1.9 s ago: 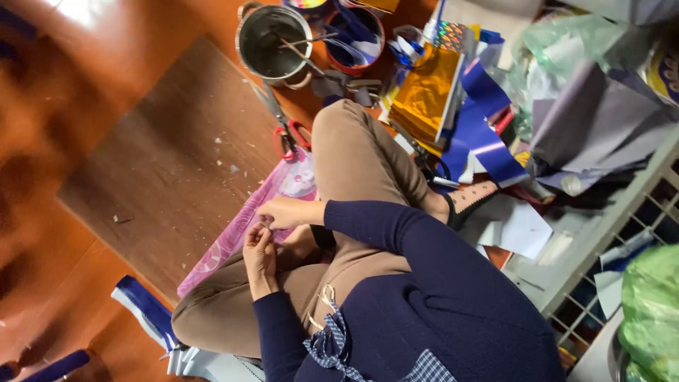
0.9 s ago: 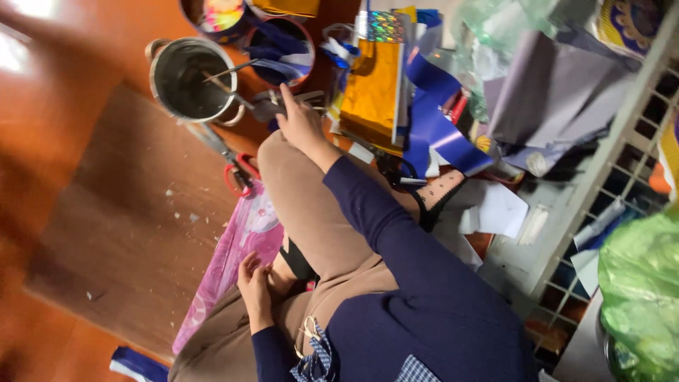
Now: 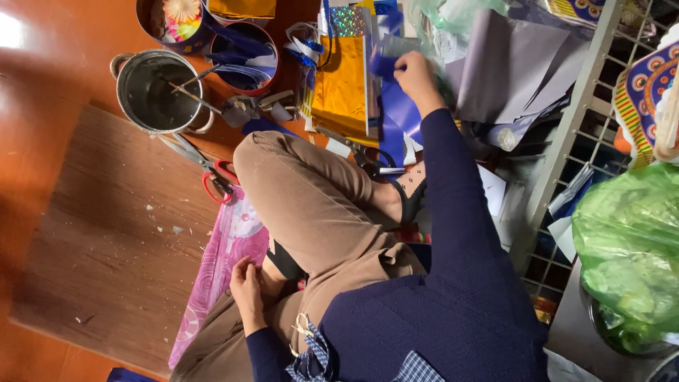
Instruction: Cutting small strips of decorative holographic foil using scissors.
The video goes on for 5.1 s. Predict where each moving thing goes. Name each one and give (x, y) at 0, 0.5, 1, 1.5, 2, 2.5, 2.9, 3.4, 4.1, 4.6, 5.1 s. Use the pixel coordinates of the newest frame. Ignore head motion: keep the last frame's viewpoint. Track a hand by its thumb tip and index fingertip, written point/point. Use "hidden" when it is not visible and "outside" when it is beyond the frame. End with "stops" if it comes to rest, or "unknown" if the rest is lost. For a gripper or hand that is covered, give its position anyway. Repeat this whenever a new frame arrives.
blue and white serrated paper strips: (390, 57) (326, 179) (311, 249) (319, 218) (318, 216) (312, 221) (314, 221) (317, 219) (297, 211) (301, 236) (293, 232)
blue paper strip with white back: (430, 138) (430, 138) (430, 138) (369, 134) (334, 205) (324, 232) (324, 219) (322, 215) hidden hidden hidden
blue paper strip with white back: (393, 122) (393, 122) (393, 122) (393, 122) (393, 122) (393, 125) (401, 130) (370, 165) (294, 187) (275, 211) (280, 216)
left hand: (252, 266)/(251, 257) (283, 235)/(306, 214) (291, 221)/(288, 210) (308, 190)/(301, 177) (307, 222)/(312, 195) (302, 209)/(298, 197) (306, 208)/(303, 202) (303, 207)/(303, 209) (293, 206)/(290, 200) (265, 232)/(285, 214) (259, 236)/(292, 219)
right hand: (397, 73)/(397, 68) (328, 196)/(320, 176) (354, 224)/(347, 215) (362, 171)/(356, 167) (355, 180)/(357, 183) (387, 145)/(405, 114) (402, 142)/(414, 120) (393, 161)/(391, 138) (309, 213)/(308, 176) (372, 177)/(371, 175) (435, 208)/(434, 203)

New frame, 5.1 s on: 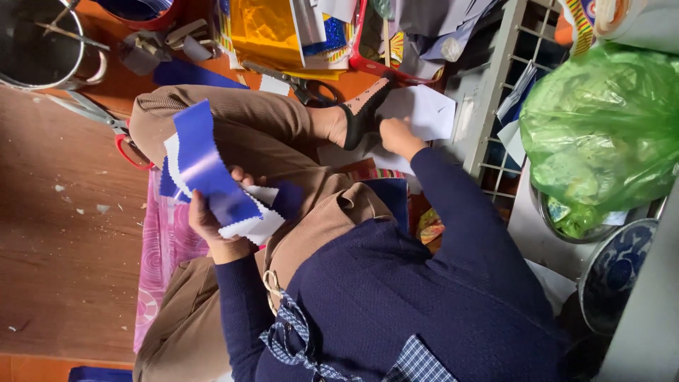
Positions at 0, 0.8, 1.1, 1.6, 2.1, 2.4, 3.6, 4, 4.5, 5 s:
blue and white serrated paper strips: (217, 178) (245, 168) (248, 166) (251, 169) (177, 212) (174, 258) (143, 348) (233, 368) stops
small blue paper scrap: hidden hidden hidden hidden (213, 161) (145, 299) hidden outside stops
left hand: (185, 191)/(224, 168) (242, 162)/(254, 165) (242, 166)/(249, 170) (245, 173)/(251, 176) (185, 206)/(206, 189) (176, 251)/(201, 230) (175, 352)/(143, 361) (263, 356)/(250, 371) (264, 356)/outside (257, 375)/outside
right hand: (389, 142)/(388, 138) (267, 188)/(283, 192) (342, 106)/(348, 91) (342, 114)/(351, 98) (248, 132)/(235, 118) (167, 240)/(166, 236) (145, 330)/(81, 335) (166, 263)/(156, 268) (200, 266)/(187, 268) (205, 272)/(193, 275)

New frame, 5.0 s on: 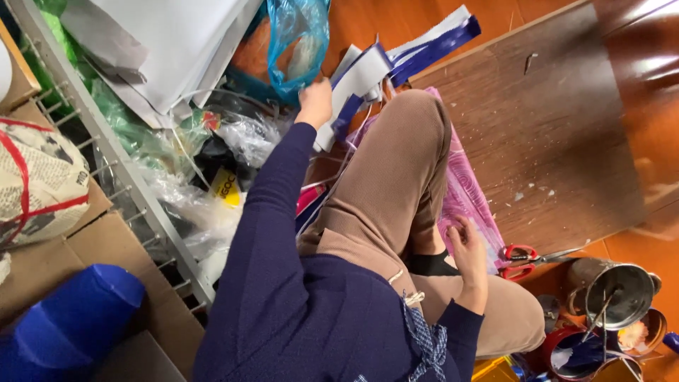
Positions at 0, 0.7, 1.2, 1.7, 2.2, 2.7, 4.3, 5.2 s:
blue and white serrated paper strips: (352, 90) (323, 71) (258, 174) (248, 188) (254, 163) (233, 159) stops
left hand: (322, 98)/(323, 86) (315, 82)/(319, 56) (252, 189)/(244, 175) (226, 196)/(221, 187) (224, 172)/(218, 158) (334, 97)/(321, 72) unknown
right hand: (450, 228)/(455, 215) (450, 227)/(456, 213) (446, 223)/(451, 210) (447, 226)/(453, 212) (448, 226)/(455, 212) (443, 230)/(450, 217) (509, 353)/(528, 360) outside

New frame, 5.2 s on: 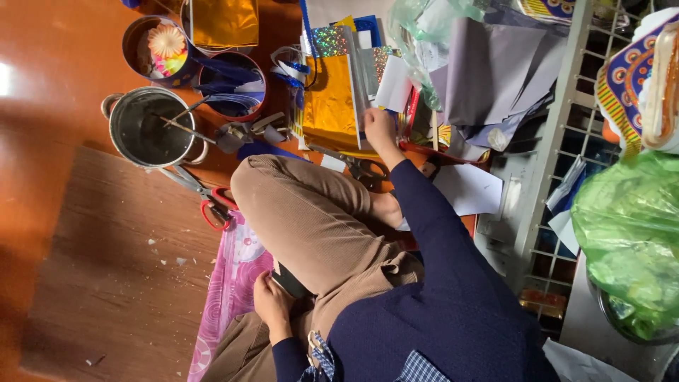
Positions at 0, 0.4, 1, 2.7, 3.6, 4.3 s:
silver holographic foil sheet: (384, 62) (384, 62) (377, 57) (144, 325) (187, 321) (196, 327)
left hand: (268, 279)/(268, 272) (268, 278)/(267, 272) (268, 277)/(267, 271) (204, 306)/(184, 304) (228, 334)/(206, 327) (217, 316)/(205, 317)
right hand: (369, 116)/(364, 115) (373, 107)/(371, 100) (367, 99)/(365, 92) (196, 316)/(172, 312) (190, 270)/(180, 276) (196, 301)/(192, 304)

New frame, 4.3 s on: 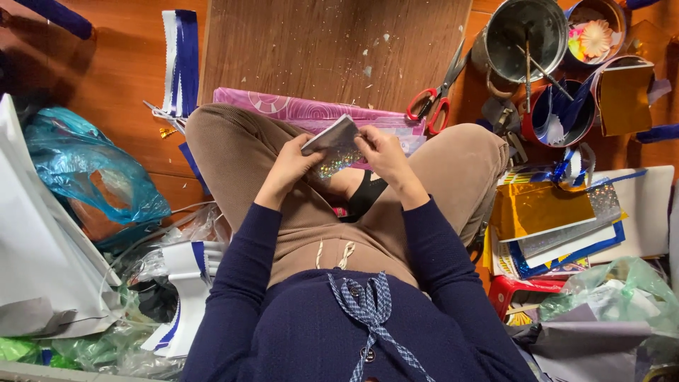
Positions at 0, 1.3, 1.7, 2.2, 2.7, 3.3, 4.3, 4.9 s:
left hand: (327, 155)/(320, 140) (330, 148)/(323, 124) (335, 157)/(330, 130) (335, 148)/(334, 126) (334, 152)/(333, 130) (315, 137)/(316, 116) (315, 134)/(314, 114) (320, 137)/(319, 116)
right hand: (357, 140)/(352, 136) (355, 139)/(354, 124) (356, 135)/(357, 129) (355, 135)/(356, 120) (351, 137)/(346, 132) (358, 132)/(354, 120) (348, 139)/(351, 138) (351, 132)/(353, 113)

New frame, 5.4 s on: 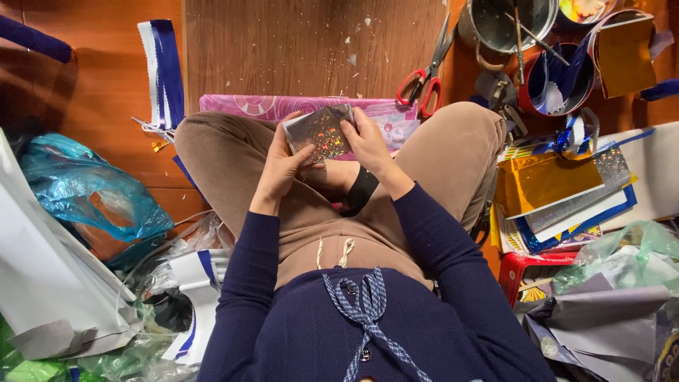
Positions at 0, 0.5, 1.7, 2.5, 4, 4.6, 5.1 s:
silver holographic foil sheet: (319, 134) (321, 131) (329, 154) (341, 152) (348, 156) (327, 167) (309, 161)
left hand: (316, 145)/(298, 110) (315, 155)/(297, 116) (297, 171)/(309, 160) (338, 160)/(345, 157) (345, 147)/(353, 152) (322, 152)/(328, 155) (310, 161)/(315, 170)
right hand: (343, 122)/(342, 126) (345, 123)/(343, 126) (364, 147)/(345, 138) (362, 122)/(345, 111) (352, 129)/(357, 127) (332, 138)/(337, 137) (338, 109)/(339, 118)

